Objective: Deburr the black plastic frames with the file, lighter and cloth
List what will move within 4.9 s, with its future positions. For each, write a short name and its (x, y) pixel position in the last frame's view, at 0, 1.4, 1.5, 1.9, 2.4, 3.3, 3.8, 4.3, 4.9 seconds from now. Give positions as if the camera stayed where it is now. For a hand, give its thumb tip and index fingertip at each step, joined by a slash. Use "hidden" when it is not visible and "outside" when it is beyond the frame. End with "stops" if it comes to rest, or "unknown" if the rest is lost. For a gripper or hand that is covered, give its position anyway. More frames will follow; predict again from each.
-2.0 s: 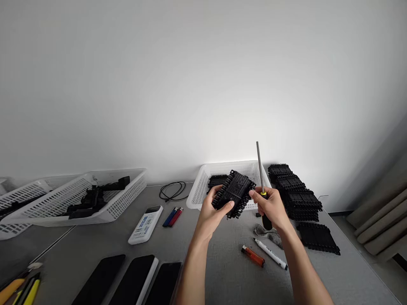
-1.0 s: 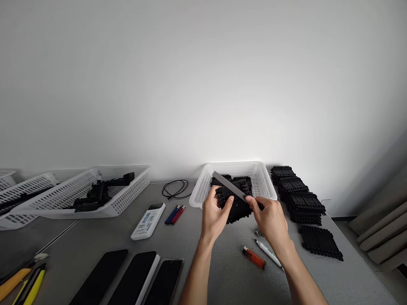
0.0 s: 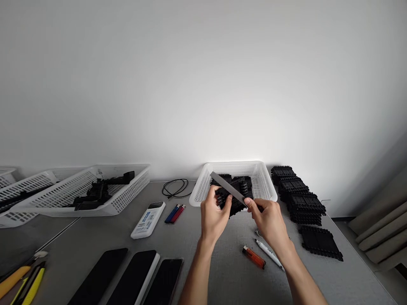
black plastic frame: (231, 200) (234, 200) (236, 204) (235, 199) (233, 200) (230, 200) (229, 199) (232, 196) (243, 207)
metal file with black and yellow handle: (238, 197) (261, 184) (259, 184) (237, 197) (245, 194) (253, 190) (255, 188) (262, 185) (265, 181)
left hand: (232, 195)/(227, 192) (230, 199)/(226, 192) (234, 200)/(231, 193) (233, 196)/(228, 191) (232, 195)/(227, 188) (229, 196)/(223, 189) (230, 196)/(223, 190) (229, 195)/(223, 188) (242, 205)/(236, 200)
right hand: (248, 198)/(251, 216) (252, 195)/(254, 199) (252, 195)/(255, 196) (246, 199)/(259, 208) (252, 196)/(270, 206) (260, 194)/(277, 205) (262, 192)/(279, 204) (266, 188)/(282, 202) (255, 192)/(265, 186)

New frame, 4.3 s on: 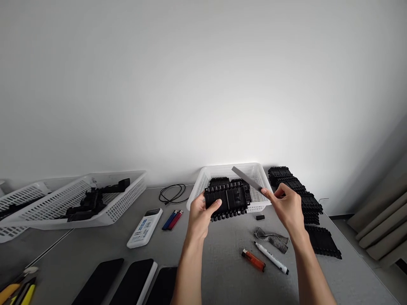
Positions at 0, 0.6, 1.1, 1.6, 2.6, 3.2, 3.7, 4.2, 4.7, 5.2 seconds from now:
black plastic frame: (228, 199) (239, 210) (229, 199) (237, 205) (229, 209) (225, 205) (222, 198) (232, 211) (235, 194) (231, 193)
metal file with black and yellow handle: (258, 186) (260, 183) (256, 192) (260, 186) (235, 201) (238, 200) (241, 197) (256, 198) (260, 187) (273, 180)
left hand: (225, 198)/(219, 192) (238, 208)/(232, 203) (228, 202)/(216, 195) (240, 212)/(240, 202) (229, 198)/(225, 190) (223, 197)/(217, 191) (221, 196)/(214, 192) (222, 199)/(221, 196) (227, 194)/(226, 184) (220, 195)/(218, 182)
right hand: (261, 190)/(278, 203) (250, 194)/(261, 187) (251, 196)/(254, 199) (251, 195)/(253, 198) (240, 204)/(246, 219) (241, 201)/(246, 218) (245, 201)/(249, 217) (248, 200)/(251, 207) (253, 192)/(262, 203) (267, 189)/(270, 197)

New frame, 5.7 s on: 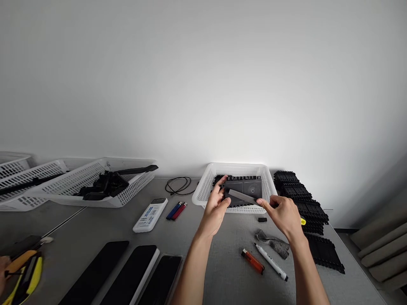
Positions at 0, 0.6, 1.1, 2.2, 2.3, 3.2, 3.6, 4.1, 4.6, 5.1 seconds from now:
black plastic frame: (242, 191) (242, 192) (244, 193) (232, 195) (232, 195) (246, 194) (237, 199) (232, 202) (231, 206) (228, 205)
metal file with black and yellow handle: (259, 202) (263, 202) (263, 203) (272, 204) (272, 205) (260, 200) (256, 205) (258, 203) (255, 212) (256, 211)
left hand: (232, 195)/(227, 175) (231, 197)/(225, 176) (232, 197)/(227, 176) (225, 191)/(224, 180) (226, 191)/(224, 181) (255, 213)/(250, 202) (239, 196)/(222, 175) (230, 202)/(219, 186) (226, 204)/(214, 189) (224, 205)/(209, 193)
right hand: (258, 200)/(276, 213) (259, 201)/(278, 214) (261, 201)/(280, 214) (269, 201)/(288, 214) (270, 201)/(289, 214) (249, 207)/(245, 206) (251, 215)/(253, 223) (260, 206)/(258, 205) (254, 209)/(266, 223) (256, 208)/(267, 222)

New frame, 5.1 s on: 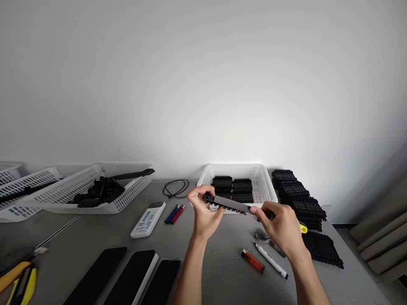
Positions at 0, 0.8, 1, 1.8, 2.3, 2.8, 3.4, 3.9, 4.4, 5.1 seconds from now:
black plastic frame: (225, 206) (220, 202) (228, 206) (234, 199) (233, 199) (231, 202) (232, 198) (238, 207) (240, 195) (239, 199)
metal file with black and yellow handle: (253, 211) (264, 208) (258, 201) (256, 196) (259, 210) (265, 212) (276, 201) (270, 205) (274, 203) (269, 205)
left hand: (221, 206)/(206, 195) (218, 204)/(200, 195) (223, 204)/(213, 202) unknown
right hand: (253, 208)/(264, 222) (261, 205)/(272, 219) (257, 199)/(256, 215) (249, 201)/(249, 199) (255, 207)/(267, 220) (260, 210)/(276, 223) (274, 201)/(280, 216) (253, 204)/(251, 199) (256, 195)/(262, 196) (251, 198)/(254, 201)

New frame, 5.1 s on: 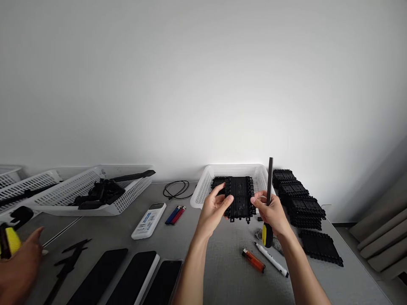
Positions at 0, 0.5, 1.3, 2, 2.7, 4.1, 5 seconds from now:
black plastic frame: (239, 198) (225, 193) (231, 195) (232, 195) (232, 201) (225, 201) (222, 203)
metal file with black and yellow handle: (268, 203) (269, 220) (269, 253) (269, 249) stops
gray cloth: (275, 243) (275, 243) (275, 243) (261, 236) (240, 212) (232, 208) (216, 191)
left hand: (233, 195)/(227, 184) (222, 194)/(214, 183) (226, 196)/(219, 183) (226, 197)/(219, 183) (221, 195)/(221, 183) (206, 188)/(221, 183) (208, 189)/(222, 183)
right hand: (251, 197)/(254, 201) (267, 219)/(267, 216) (270, 247)/(263, 242) (275, 234)/(270, 236) (252, 200)/(248, 189) (247, 197)/(240, 180) (237, 205)/(227, 184)

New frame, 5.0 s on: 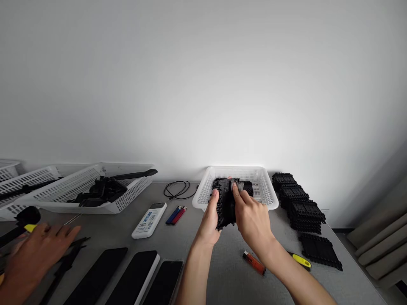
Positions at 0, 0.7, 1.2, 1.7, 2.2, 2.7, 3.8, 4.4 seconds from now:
gray cloth: (235, 187) (250, 220) (232, 211) (234, 185) (233, 215) (234, 205) (232, 212) (255, 262)
left hand: (214, 189)/(227, 184) (211, 188)/(226, 185) (206, 184)/(222, 179) (220, 187)/(235, 183) (213, 184)/(228, 182) (218, 188)/(233, 184) (221, 188)/(236, 182) (212, 185)/(227, 177)
right hand: (242, 205)/(232, 185) (251, 207)/(242, 190) (242, 230)/(228, 209) (241, 197)/(234, 181) (239, 232)/(227, 214) (237, 198)/(230, 183) (235, 198)/(226, 184) (246, 229)/(233, 229)

